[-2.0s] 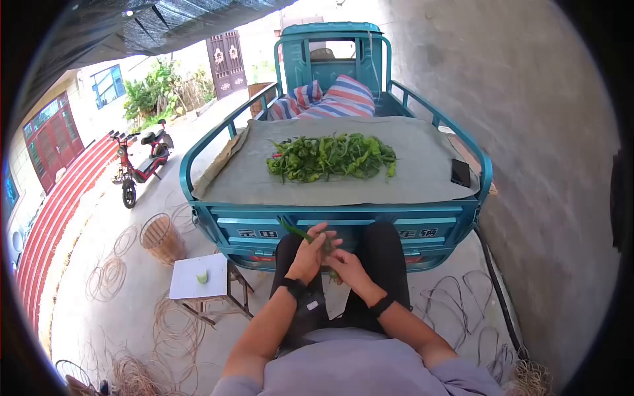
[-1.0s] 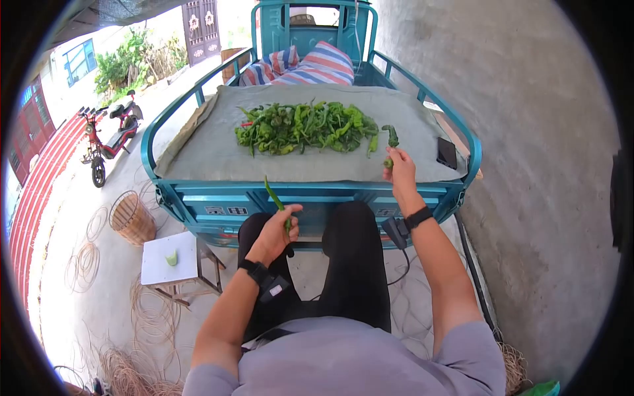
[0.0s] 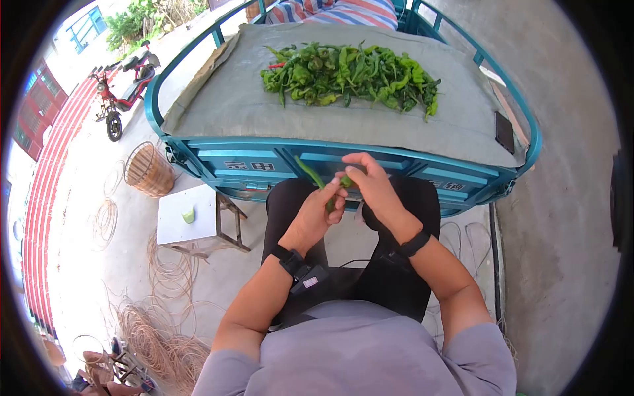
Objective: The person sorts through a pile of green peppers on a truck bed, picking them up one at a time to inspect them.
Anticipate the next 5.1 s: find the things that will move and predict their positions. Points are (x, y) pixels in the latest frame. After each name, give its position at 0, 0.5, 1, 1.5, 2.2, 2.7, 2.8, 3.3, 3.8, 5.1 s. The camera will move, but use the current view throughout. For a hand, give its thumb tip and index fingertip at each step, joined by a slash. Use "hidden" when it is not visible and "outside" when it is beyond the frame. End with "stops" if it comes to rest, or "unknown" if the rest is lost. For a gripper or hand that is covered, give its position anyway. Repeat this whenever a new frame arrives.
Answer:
long slender green pepper: (313, 176) (313, 175) (329, 173) (322, 174) (397, 130) hidden hidden hidden hidden hidden
short green pepper: (346, 181) (346, 160) (440, 103) (444, 107) stops
thick light green pepper: hidden hidden hidden hidden hidden hidden (432, 91) (419, 69) (305, 176) (446, 84)
left hand: (335, 182)/(344, 192) (342, 185)/(341, 194) (329, 180)/(342, 180) (336, 183)/(327, 186) (330, 187)/(335, 186) (330, 191)/(334, 189) (330, 191)/(334, 189) (337, 195)/(341, 194) (312, 177)/(322, 166) (330, 194)/(334, 186)
right hand: (349, 167)/(344, 160) (351, 168)/(341, 167) (434, 104)/(444, 101) (371, 166)/(367, 164) (412, 151)/(403, 146) (450, 94)/(453, 91) (443, 96)/(449, 89) (421, 84)/(430, 72) (332, 199)/(330, 187) (391, 104)/(391, 97)

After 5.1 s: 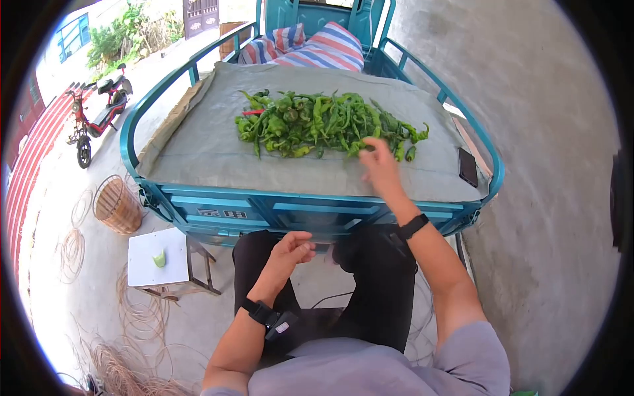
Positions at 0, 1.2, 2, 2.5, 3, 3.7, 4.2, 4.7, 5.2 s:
curved light green pepper: (357, 148) (258, 223) (320, 165) (415, 134) (422, 149) stops
long hooked light green pepper: hidden hidden hidden hidden (368, 132) (291, 178) (258, 225) (264, 224) (310, 187)
left hand: (307, 245)/(311, 236) (288, 235)/(289, 217) (304, 243)/(306, 231) (307, 246)/(310, 237) (311, 248)/(313, 239) (299, 236)/(305, 221) (289, 236)/(290, 232) (293, 234)/(293, 230) (298, 239)/(299, 232)
right hand: (363, 156)/(363, 148) (301, 251)/(293, 246) (342, 201)/(336, 195) (404, 140)/(404, 144) (378, 128)/(380, 137) (325, 200)/(319, 201) (301, 245)/(300, 251) (297, 249)/(298, 247) (328, 219)/(326, 220)

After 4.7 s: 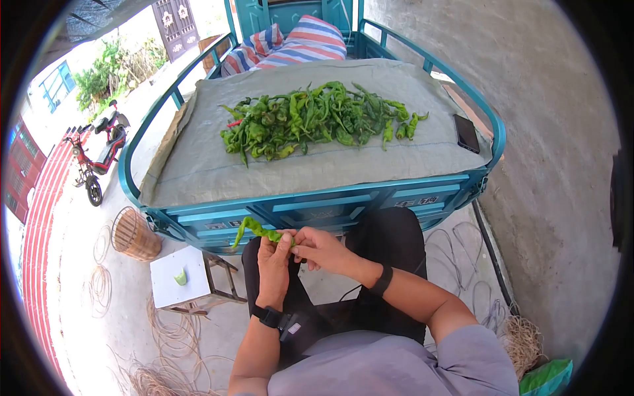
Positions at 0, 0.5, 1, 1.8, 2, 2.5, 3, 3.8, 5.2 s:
long hooked light green pepper: (259, 230) (298, 185) (370, 107) (391, 112) stops
right hand: (293, 249)/(295, 246) (318, 215)/(318, 216) (380, 138)/(378, 140) (357, 131)/(366, 131) (347, 134)/(360, 134) (351, 131)/(358, 135) (387, 127)/(380, 125) (372, 126)/(376, 117) (381, 107)/(383, 101)

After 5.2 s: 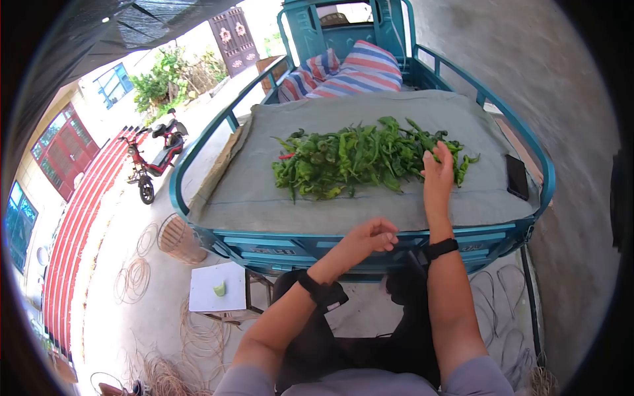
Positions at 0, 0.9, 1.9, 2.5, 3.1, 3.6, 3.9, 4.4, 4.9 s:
curled dark green pepper: hidden (410, 169) (337, 210) (333, 212) (334, 207) (331, 212) (330, 212) (327, 211) (324, 211)
left hand: (390, 235)/(394, 232) (374, 247)/(380, 242) (341, 215)/(348, 207) (338, 215)/(344, 213) (346, 221)/(349, 219) (348, 224)/(351, 222) (345, 222)/(349, 219) (335, 215)/(342, 216) (332, 216)/(338, 216)
right hand: (429, 154)/(431, 145) (408, 175)/(413, 162) (354, 218)/(352, 209) (351, 217)/(352, 215) (351, 214)/(350, 212) (351, 214)/(346, 213) (351, 214)/(345, 213) (348, 215)/(342, 214) (344, 217)/(341, 216)

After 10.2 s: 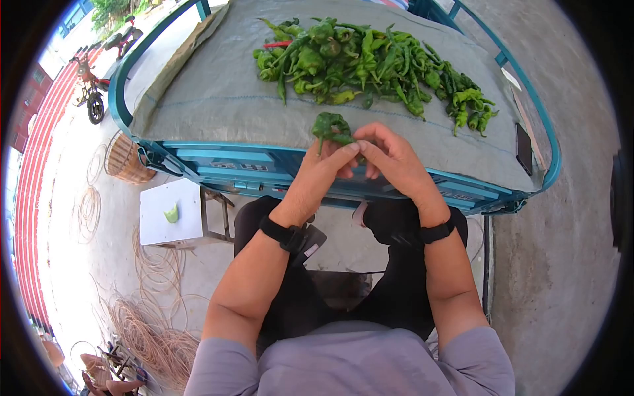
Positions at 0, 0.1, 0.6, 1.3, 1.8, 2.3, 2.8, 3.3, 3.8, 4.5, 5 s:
left hand: (355, 143)/(354, 143) (356, 143)/(355, 145) (355, 143)/(355, 145) (354, 142)/(355, 148) (355, 145)/(353, 150) (354, 148)/(347, 149) (355, 146)/(350, 149) (354, 145)/(349, 146) (355, 146)/(348, 145) (352, 163)/(342, 155) (337, 132)/(342, 137)

